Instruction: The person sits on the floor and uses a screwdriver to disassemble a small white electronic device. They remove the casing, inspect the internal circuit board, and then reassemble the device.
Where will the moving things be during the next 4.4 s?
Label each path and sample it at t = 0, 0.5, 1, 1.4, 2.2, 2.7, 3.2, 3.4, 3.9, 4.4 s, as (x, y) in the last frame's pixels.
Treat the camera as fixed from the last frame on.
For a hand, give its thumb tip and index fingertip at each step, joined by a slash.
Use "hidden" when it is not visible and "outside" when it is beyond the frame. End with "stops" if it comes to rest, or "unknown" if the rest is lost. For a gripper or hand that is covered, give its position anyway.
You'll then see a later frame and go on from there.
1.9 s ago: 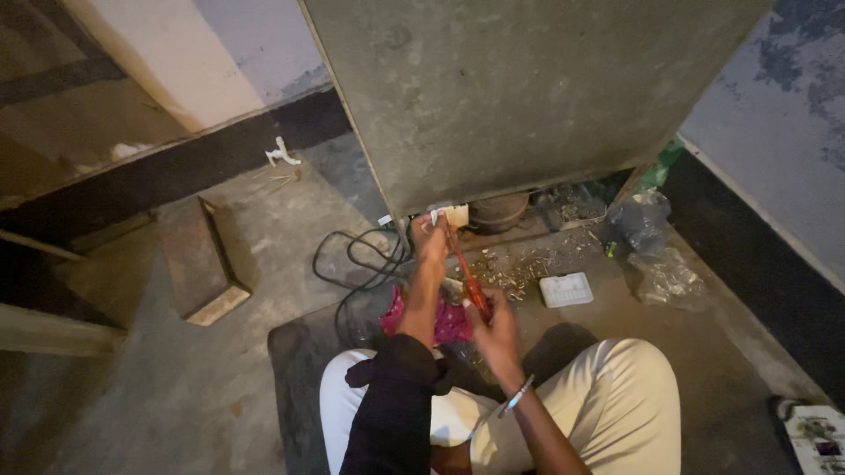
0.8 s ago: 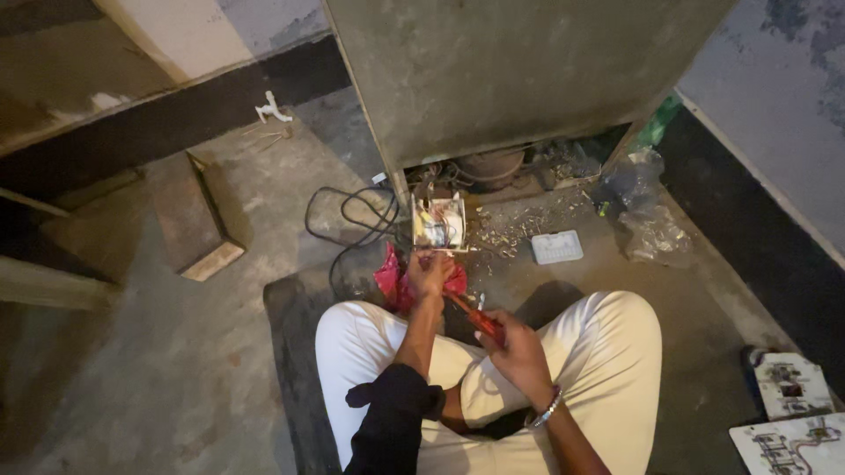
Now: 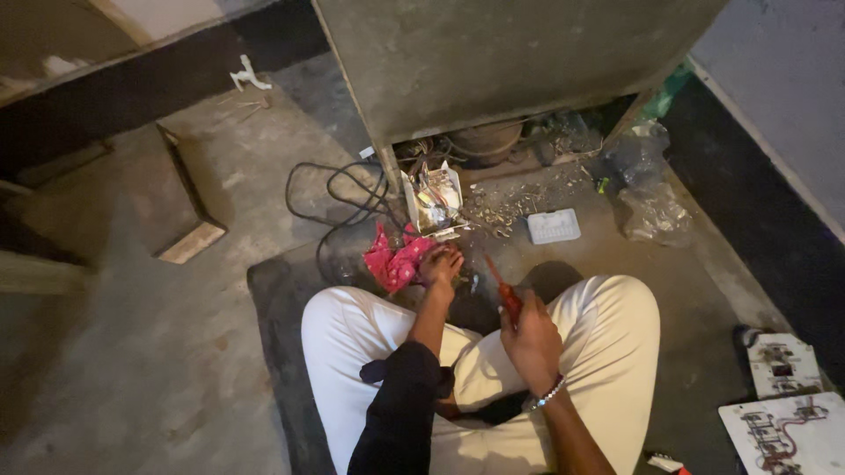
red-handled screwdriver: (506, 293) (505, 286) (492, 289) (511, 288) (492, 299) (484, 299) (480, 267) (478, 262) (488, 257) (491, 260)
left hand: (441, 236)/(448, 229) (433, 235)/(464, 236) (447, 232)/(457, 233) (478, 259)/(474, 255) (450, 265)/(441, 241) (447, 285)/(438, 245) (448, 273)/(436, 247) stops
right hand: (503, 311)/(516, 295) (502, 301)/(513, 284) (492, 306)/(502, 293) (506, 302)/(519, 285) (491, 314)/(498, 290) (485, 316)/(489, 292) (481, 277)/(487, 258) (482, 272)/(486, 253) (493, 266)/(497, 255) (495, 268)/(511, 254)

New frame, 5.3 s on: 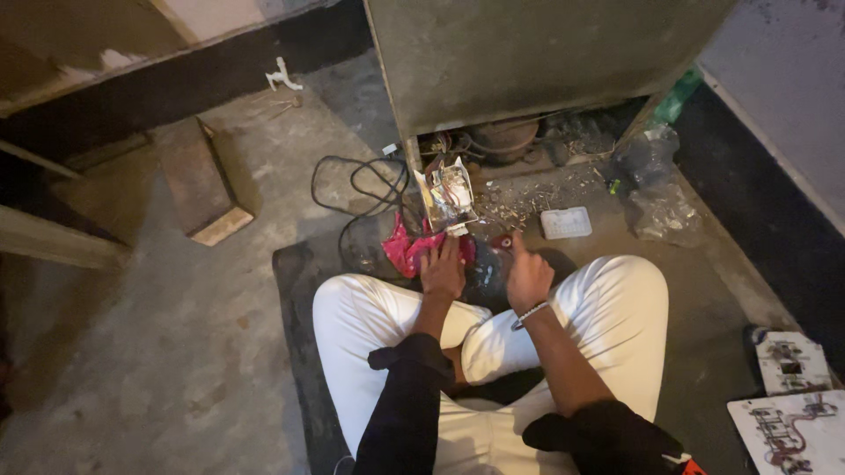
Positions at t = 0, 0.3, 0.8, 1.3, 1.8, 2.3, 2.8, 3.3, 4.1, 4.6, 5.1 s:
red-handled screwdriver: (499, 241) (502, 239) (498, 237) (494, 228) (499, 221) (494, 222) (493, 223) (513, 219) (521, 213) (512, 214) (508, 208)
left hand: (463, 262)/(453, 234) (464, 263)/(453, 236) (468, 268)/(456, 239) (463, 278)/(458, 242) (473, 277)/(464, 241) (481, 278)/(473, 235) (475, 277)/(467, 239) (471, 264)/(463, 232) (470, 274)/(455, 237) (472, 278)/(455, 235) (467, 273)/(455, 233)
right hand: (519, 264)/(516, 231) (518, 258)/(525, 228) (511, 255)/(517, 225) (503, 245)/(512, 218) (498, 234)/(515, 210) (487, 232)/(503, 218) (486, 234)/(499, 220) (504, 223)/(523, 212) (524, 212)/(537, 207) (515, 213)/(527, 208) (510, 212)/(523, 201)

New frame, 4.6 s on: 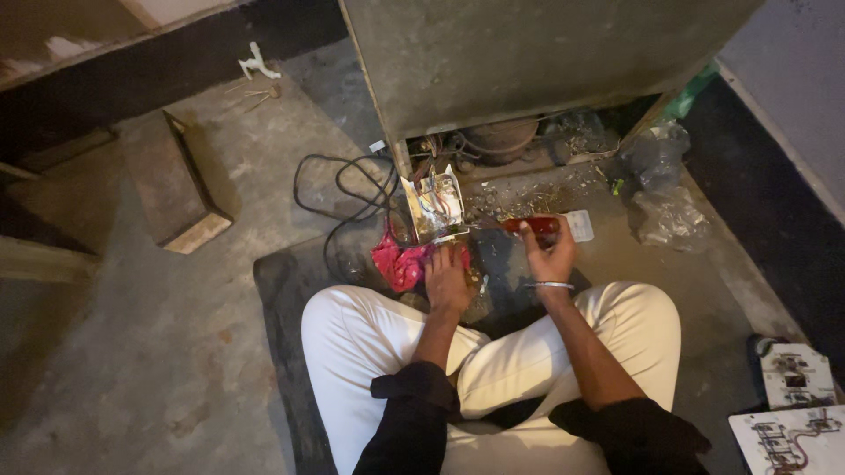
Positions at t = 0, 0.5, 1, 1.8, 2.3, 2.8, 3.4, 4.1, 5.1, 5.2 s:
red-handled screwdriver: (520, 226) (517, 222) (524, 222) (523, 224) (499, 222) (492, 221) (497, 221) (504, 184) (500, 173) (498, 172)
left hand: (475, 289)/(455, 243) (470, 283)/(456, 241) (465, 273)/(451, 241) (465, 277)/(461, 244) (463, 273)/(450, 243) (461, 265)/(451, 243) (453, 254)/(459, 240) (463, 250)/(467, 234) (462, 256)/(469, 231) (461, 260)/(469, 233)
right hand: (523, 224)/(536, 219) (519, 227)/(533, 214) (523, 222)/(535, 216) (523, 224)/(538, 218) (500, 236)/(507, 214) (497, 239)/(499, 217) (505, 240)/(503, 211) (503, 191)/(512, 176) (505, 179)/(516, 164) (504, 179)/(513, 166)

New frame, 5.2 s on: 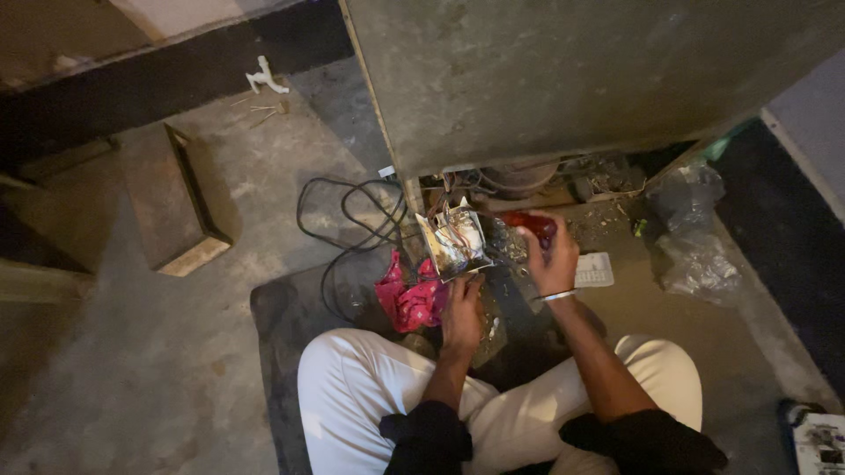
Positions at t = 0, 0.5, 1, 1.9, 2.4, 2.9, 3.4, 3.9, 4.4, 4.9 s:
red-handled screwdriver: (518, 220) (509, 230) (502, 233) (502, 229) (500, 224) (499, 226) (498, 229) (504, 220) (498, 214) (497, 210)
left hand: (472, 304)/(482, 276) (474, 300)/(481, 276) (474, 305)/(482, 274) (475, 303)/(481, 275) (476, 304)/(480, 276) (483, 286)/(467, 270) (485, 282)/(425, 242) (476, 274)/(425, 242) (480, 277)/(433, 241) (483, 277)/(432, 237)
right hand: (524, 228)/(535, 215) (512, 239)/(522, 222) (513, 245)/(519, 230) (517, 242)/(523, 220) (521, 246)/(525, 221) (508, 241)/(516, 219) (514, 241)/(513, 221) (523, 220)/(515, 220) (527, 206)/(516, 226) (513, 203)/(513, 233)

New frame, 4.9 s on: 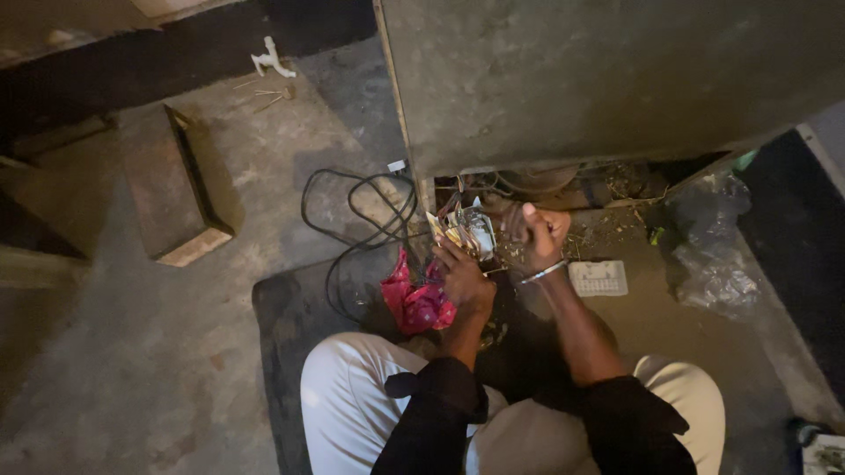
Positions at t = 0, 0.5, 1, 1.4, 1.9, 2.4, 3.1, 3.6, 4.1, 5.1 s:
red-handled screwdriver: (512, 218) (516, 221) (508, 222) (503, 212) (495, 208) (496, 205) (493, 209) (509, 206) stops
right hand: (531, 211)/(528, 242) (523, 227)/(535, 234) (502, 220)/(532, 213) (509, 221)/(524, 216) (508, 228)/(520, 230) (501, 235)/(511, 240) (503, 233)/(512, 233) (514, 226)/(520, 226) (510, 247)/(535, 239) (521, 246)/(538, 245)

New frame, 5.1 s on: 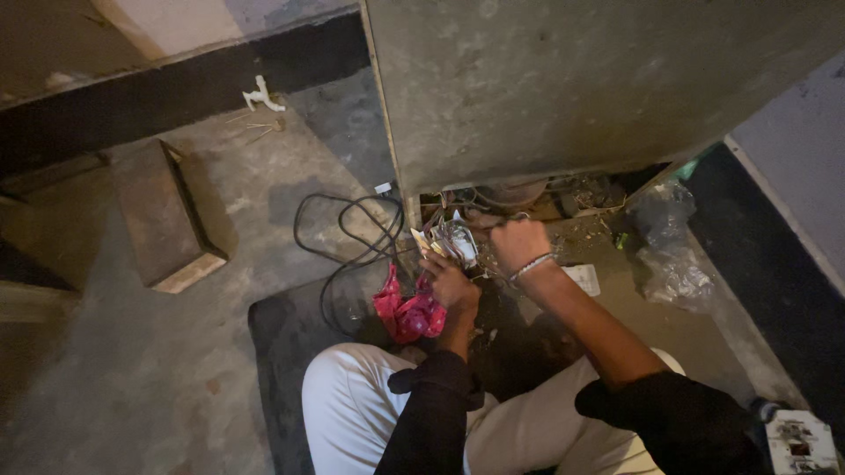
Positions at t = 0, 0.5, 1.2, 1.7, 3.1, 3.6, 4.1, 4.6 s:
red-handled screwdriver: (491, 223) (494, 229) (503, 252) (488, 268) (495, 249) stops
left hand: (471, 285)/(420, 251) (464, 284)/(420, 250) (468, 286)/(419, 254) (470, 285)/(419, 253) (449, 237)/(447, 228) (451, 236)/(447, 228) (448, 236)/(445, 230) (446, 241)/(443, 235)
right hand: (501, 254)/(515, 252) (499, 252)/(504, 253) (520, 274)/(523, 275) (488, 288)/(495, 274) (500, 265)/(509, 254) stops

